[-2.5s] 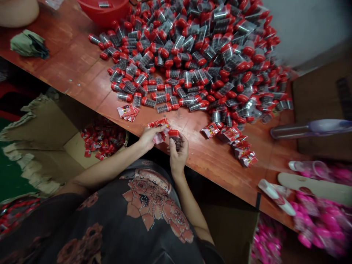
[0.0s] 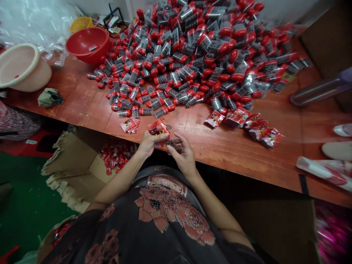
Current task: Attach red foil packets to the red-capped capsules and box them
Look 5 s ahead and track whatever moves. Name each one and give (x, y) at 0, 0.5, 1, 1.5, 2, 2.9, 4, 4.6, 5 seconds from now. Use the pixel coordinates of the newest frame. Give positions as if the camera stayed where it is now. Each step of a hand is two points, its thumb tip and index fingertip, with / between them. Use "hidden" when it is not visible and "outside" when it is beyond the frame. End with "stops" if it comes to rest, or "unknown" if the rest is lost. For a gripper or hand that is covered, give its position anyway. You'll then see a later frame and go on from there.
stack of red foil packets: (158, 131) (163, 133) (163, 131) (162, 134) (162, 135) (159, 135) (163, 136) (155, 138) (145, 131)
red-capped clear capsule: (173, 143) (171, 141) (173, 137) (174, 133) (172, 137) (171, 137) (192, 135) (203, 136) (203, 136)
left hand: (169, 134)/(166, 128) (176, 141)/(174, 132) (174, 137)/(171, 133) (174, 139)/(171, 135) (174, 140)/(170, 138) (172, 137)/(168, 139) (171, 134)/(171, 133) (161, 133)/(159, 132) (149, 127)/(145, 127)
right hand: (170, 147)/(172, 133) (171, 147)/(177, 136) (174, 144)/(179, 133) (175, 144)/(179, 132) (173, 145)/(181, 131) (172, 147)/(174, 134) (196, 140)/(198, 136) (163, 134)/(162, 123) (158, 114)/(159, 110)

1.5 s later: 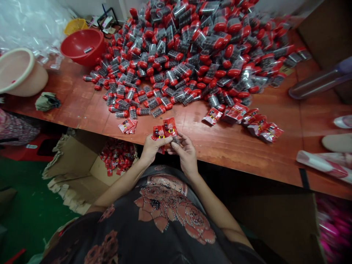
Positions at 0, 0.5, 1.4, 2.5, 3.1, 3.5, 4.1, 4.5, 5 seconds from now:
stack of red foil packets: (159, 134) (159, 135) (156, 135) (161, 135) (153, 138) (142, 132) stops
red-capped clear capsule: (171, 133) (169, 136) (169, 137) (190, 133) (202, 134) stops
red-capped clear capsule: (158, 111) (158, 111) (158, 111) (158, 111) (158, 111) (158, 114) (166, 133) (166, 134) (162, 135)
left hand: (172, 138)/(169, 135) (171, 139)/(167, 137) (169, 137)/(166, 138) (168, 133)/(168, 133) (158, 133)/(157, 132) (146, 127)/(142, 127) (146, 126)/(144, 127) (151, 126)/(149, 127) (153, 128)/(151, 127)
right hand: (173, 143)/(177, 131) (171, 145)/(179, 130) (170, 146)/(172, 133) (194, 138)/(196, 134) (161, 134)/(159, 123) (155, 114)/(156, 110) (162, 137)/(163, 125) (165, 139)/(165, 126) (164, 141)/(161, 129)

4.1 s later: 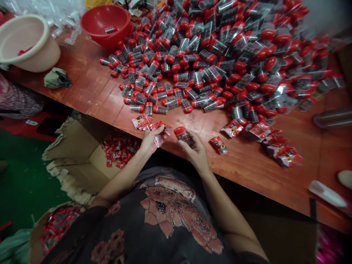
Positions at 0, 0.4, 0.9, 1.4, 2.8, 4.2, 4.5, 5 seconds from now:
stack of red foil packets: (160, 133) (164, 134) (164, 133) (167, 132) (169, 132) (170, 134) stops
red-capped clear capsule: (184, 136) (185, 138) (180, 139) (184, 140) (184, 140) (188, 142) stops
left hand: (165, 126)/(162, 126) (172, 128)/(168, 127) (175, 130)/(171, 128) (181, 135)/(174, 124) (181, 131)/(174, 131) (186, 137)/(179, 133) (186, 137)/(178, 134) (190, 141)/(180, 134)
right hand: (181, 141)/(184, 128) (184, 144)/(187, 130) (183, 146)/(182, 132) (187, 146)/(186, 133) (185, 146)/(186, 134) (187, 148)/(190, 138) stops

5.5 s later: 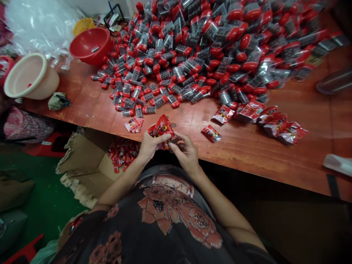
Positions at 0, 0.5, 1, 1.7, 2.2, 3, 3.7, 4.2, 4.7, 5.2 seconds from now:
stack of red foil packets: (156, 132) (159, 134) (163, 149) (159, 145) (157, 142) (156, 143) (157, 142) (159, 142) (162, 147) (162, 148)
red-capped clear capsule: (171, 136) (171, 135) (171, 160) (171, 148) (173, 147) (171, 148) (173, 144) (173, 143) (172, 146) (172, 148)
left hand: (171, 135)/(166, 131) (174, 139)/(170, 136) (174, 158)/(174, 147) (170, 144)/(166, 143) (169, 142)/(165, 142) (169, 142)/(165, 142) (170, 144)/(166, 141) (173, 146)/(167, 143) (175, 148)/(172, 146) (174, 147)/(172, 147)
right hand: (171, 145)/(172, 134) (170, 146)/(173, 134) (177, 145)/(179, 152) (173, 155)/(175, 146) (177, 153)/(174, 143) (178, 155)/(174, 143) (181, 151)/(177, 140) (179, 150)/(177, 141) (177, 154)/(177, 140) (176, 155)/(178, 144)

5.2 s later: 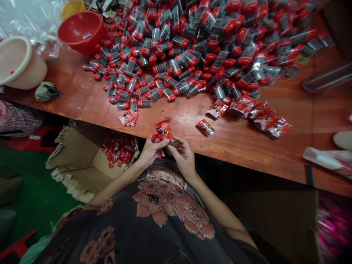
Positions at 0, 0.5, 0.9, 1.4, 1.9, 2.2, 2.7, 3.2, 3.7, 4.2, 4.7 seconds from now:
stack of red foil packets: (157, 140) (157, 138) (159, 149) (155, 150) (155, 152) (155, 154) (151, 143) (152, 140) (151, 139) (157, 141) (160, 138)
red-capped clear capsule: (167, 140) (166, 140) (166, 157) (164, 156) (164, 159) (164, 160) (166, 149) (164, 146) (162, 142) (164, 135) (170, 132)
left hand: (168, 139)/(167, 139) (168, 138)/(166, 139) (170, 152)/(170, 149) (165, 150)/(165, 146) (166, 154)/(166, 149) (165, 157)/(165, 153) (160, 143)/(159, 143) (164, 143)/(159, 142) (165, 141)/(161, 129) (171, 140)/(168, 138) (174, 137)/(171, 139)
right hand: (170, 147)/(172, 137) (168, 149)/(175, 134) (173, 144)/(174, 149) (170, 154)/(169, 152) (173, 161)/(165, 157) (171, 162)/(167, 160) (167, 155)/(165, 142) (170, 153)/(166, 144) (168, 152)/(167, 146) (173, 145)/(175, 139) (178, 141)/(181, 134)

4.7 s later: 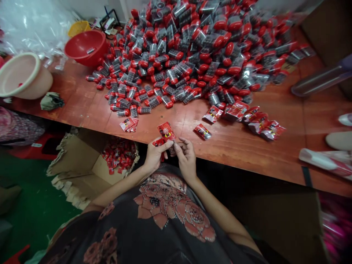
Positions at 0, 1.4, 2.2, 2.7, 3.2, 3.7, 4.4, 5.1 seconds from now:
stack of red foil packets: (159, 143) (160, 141) (161, 141) (162, 142) (160, 139) (161, 137) (166, 141) (148, 128)
red-capped clear capsule: (169, 137) (171, 140) (173, 138) (172, 138) (171, 138) (174, 139) (192, 136) (188, 134)
left hand: (172, 142)/(169, 143) (171, 138)/(171, 140) (175, 140)/(171, 138) (174, 139)/(172, 140) (173, 138)/(170, 140) (175, 139)/(172, 136) (169, 135)/(170, 132) (152, 123)/(149, 121)
right hand: (176, 145)/(179, 139) (177, 147)/(178, 139) (178, 148)/(183, 141) (178, 145)/(180, 138) (174, 148)/(178, 134) (175, 147)/(176, 136) (194, 142)/(198, 132) (156, 125)/(153, 120)

